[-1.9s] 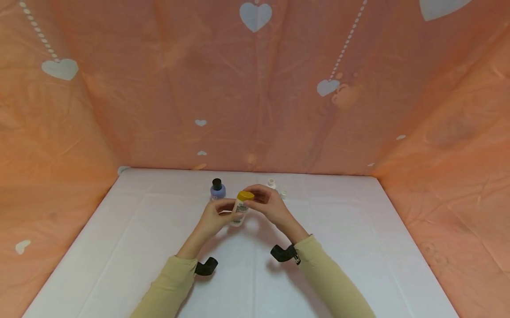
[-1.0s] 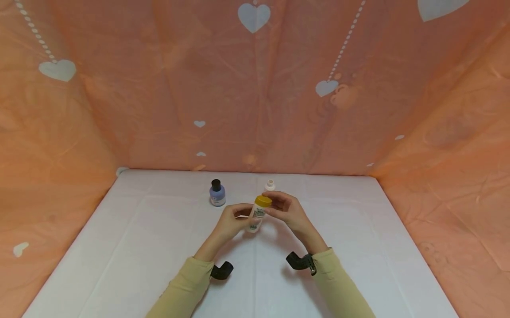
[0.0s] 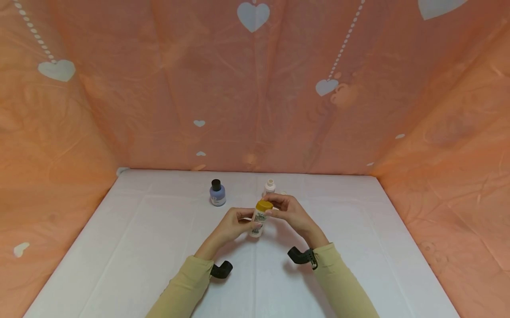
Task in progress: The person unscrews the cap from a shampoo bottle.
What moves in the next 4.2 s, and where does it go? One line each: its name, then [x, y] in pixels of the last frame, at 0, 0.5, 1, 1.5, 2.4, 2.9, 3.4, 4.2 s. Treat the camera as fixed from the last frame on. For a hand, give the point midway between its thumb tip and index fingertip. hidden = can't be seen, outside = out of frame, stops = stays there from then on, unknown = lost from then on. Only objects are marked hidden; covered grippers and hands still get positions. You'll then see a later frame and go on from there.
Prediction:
right hand: [261, 207] [259, 199] [260, 199] [260, 196] [256, 206] [257, 201] [259, 199] [257, 203]

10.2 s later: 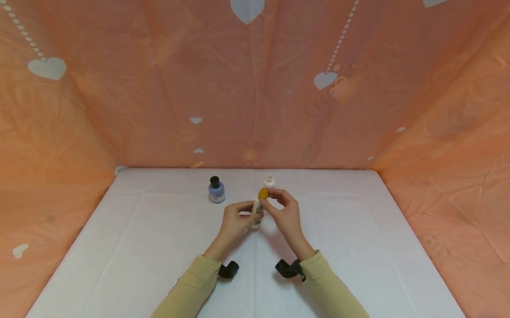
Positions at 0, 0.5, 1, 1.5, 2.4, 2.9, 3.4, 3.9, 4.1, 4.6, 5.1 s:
white shampoo bottle: [257, 213] [258, 215] [259, 215] [259, 215] [259, 212] [258, 208] [260, 204] [262, 202] [263, 202] stops
yellow bottle cap: [263, 193] [263, 195] [265, 194] [269, 192] [288, 192] [296, 197] [300, 200] [298, 202] [297, 201] [290, 203] [286, 203]
left hand: [258, 209] [259, 211] [260, 212] [260, 212] [258, 211] [257, 206] [259, 202] [261, 201] [262, 201] stops
right hand: [261, 196] [259, 196] [261, 195] [263, 191] [285, 190] [292, 197] [295, 201] [292, 202] [292, 202] [286, 204] [281, 205]

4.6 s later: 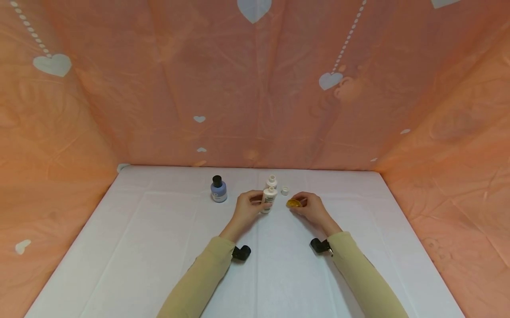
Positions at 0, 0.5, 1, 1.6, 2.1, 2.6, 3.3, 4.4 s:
left hand: [267, 199] [267, 200] [267, 200] [260, 201] [247, 207] [235, 210] [212, 207] [207, 196]
right hand: [288, 204] [284, 205] [283, 206] [290, 204] [292, 204] [286, 207] [245, 203] [224, 189]

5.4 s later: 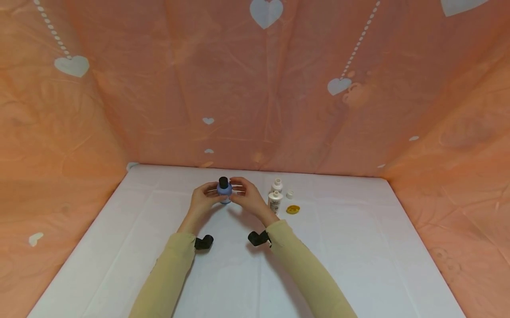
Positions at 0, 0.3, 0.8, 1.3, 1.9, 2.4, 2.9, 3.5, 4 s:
blue bottle: [225, 193] [225, 192] [225, 194] [227, 198] [232, 202] [247, 211] [259, 218] [270, 224] [275, 225]
black bottle cap: [223, 181] [223, 182] [224, 182] [226, 185] [232, 189] [249, 197] [264, 205] [278, 212] [283, 212]
left hand: [220, 191] [221, 191] [222, 191] [223, 195] [230, 200] [243, 208] [257, 215] [269, 220] [274, 223]
right hand: [227, 187] [225, 189] [225, 189] [227, 192] [235, 198] [249, 203] [263, 208] [274, 213] [277, 213]

